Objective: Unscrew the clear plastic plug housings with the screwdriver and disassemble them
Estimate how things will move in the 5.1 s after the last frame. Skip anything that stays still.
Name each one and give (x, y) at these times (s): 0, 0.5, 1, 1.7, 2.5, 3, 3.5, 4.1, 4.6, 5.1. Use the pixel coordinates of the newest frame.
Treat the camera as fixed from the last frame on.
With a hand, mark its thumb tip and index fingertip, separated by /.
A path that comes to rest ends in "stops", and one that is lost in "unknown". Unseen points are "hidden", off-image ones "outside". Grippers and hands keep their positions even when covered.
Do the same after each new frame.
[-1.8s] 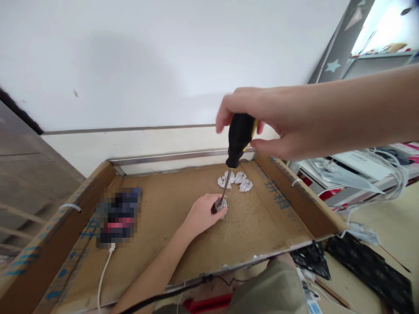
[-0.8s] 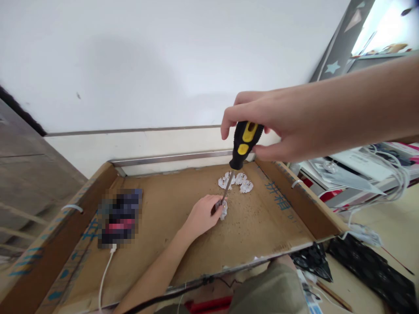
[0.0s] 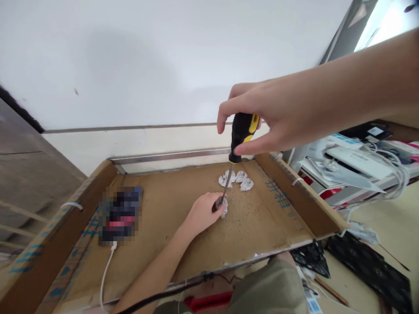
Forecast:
black and yellow screwdriver: (236, 154) (228, 156) (232, 158) (235, 158) (238, 158) (238, 159) (236, 157) (233, 155) (238, 157) (244, 159)

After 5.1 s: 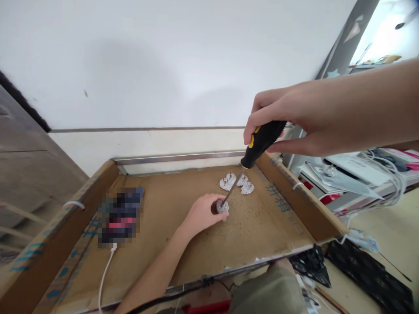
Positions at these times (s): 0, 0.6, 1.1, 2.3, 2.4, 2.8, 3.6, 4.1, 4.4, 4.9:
black and yellow screwdriver: (249, 160) (255, 145) (259, 142) (258, 214) stops
clear plastic plug housing: (223, 208) (223, 209) (223, 209) (223, 203) (224, 201) (234, 194) (222, 201) (221, 200) (227, 195) (229, 194)
white round plug insert: (223, 209) (223, 210) (223, 210) (223, 204) (224, 202) (233, 194) (221, 201) (218, 200) (218, 203) (221, 211)
left hand: (227, 214)/(226, 201) (218, 199)/(222, 197) (208, 191)/(209, 186) (205, 195)/(209, 189) (208, 196)/(211, 190) (220, 219)/(220, 203) (219, 213)/(220, 195) (219, 212)/(218, 194) (221, 216)/(218, 197) (215, 201)/(215, 195)
right hand: (268, 145)/(250, 147) (283, 132)/(254, 116) (288, 135)/(262, 122) (218, 204)/(221, 196) (219, 201)/(222, 193) (231, 194)/(235, 187) (220, 201)/(221, 193) (221, 201)/(222, 192) (224, 199)/(226, 188) (227, 197)/(227, 188)

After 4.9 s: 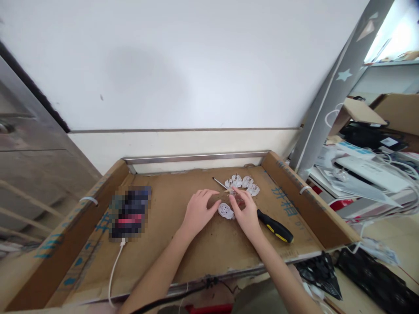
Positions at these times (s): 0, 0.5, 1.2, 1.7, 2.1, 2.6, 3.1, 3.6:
small brass plug pin: hidden (223, 197) (221, 197) (215, 195) hidden hidden hidden hidden
left hand: (220, 202)/(219, 196) (222, 202)/(220, 200) (220, 199)/(220, 196) (215, 198)/(216, 198) (221, 202)/(222, 202) (219, 202)/(219, 202) (213, 199)/(215, 197) (225, 206)/(227, 205)
right hand: (231, 198)/(232, 190) (229, 200)/(229, 192) (227, 201)/(226, 193) (232, 200)/(231, 193) (229, 201)/(227, 194) (232, 200)/(232, 194) (240, 196)/(243, 190) (233, 202)/(239, 199)

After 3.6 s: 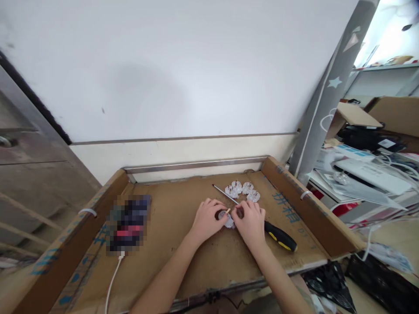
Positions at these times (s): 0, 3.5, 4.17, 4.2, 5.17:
black and yellow screwdriver: (268, 227) hidden hidden hidden (298, 216)
left hand: (226, 214)/(228, 212) (234, 226)/(236, 226) stops

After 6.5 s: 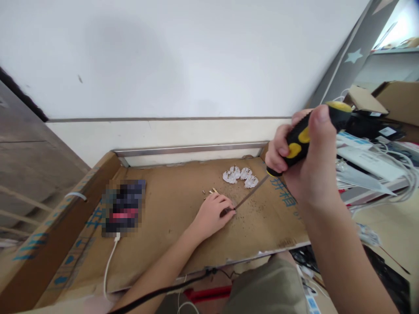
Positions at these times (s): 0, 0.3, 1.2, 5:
black and yellow screwdriver: (278, 167) (279, 169) (272, 161) hidden
right hand: (317, 106)/(292, 125) (318, 134)/(291, 137) (275, 124)/(278, 129) unknown

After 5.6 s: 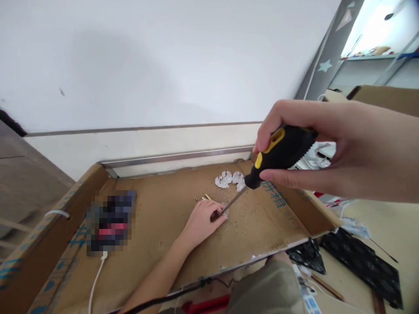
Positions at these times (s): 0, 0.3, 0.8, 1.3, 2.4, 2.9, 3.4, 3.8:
black and yellow screwdriver: (254, 177) (253, 179) (252, 178) (251, 176) (240, 172) (244, 172) (246, 173) (248, 173)

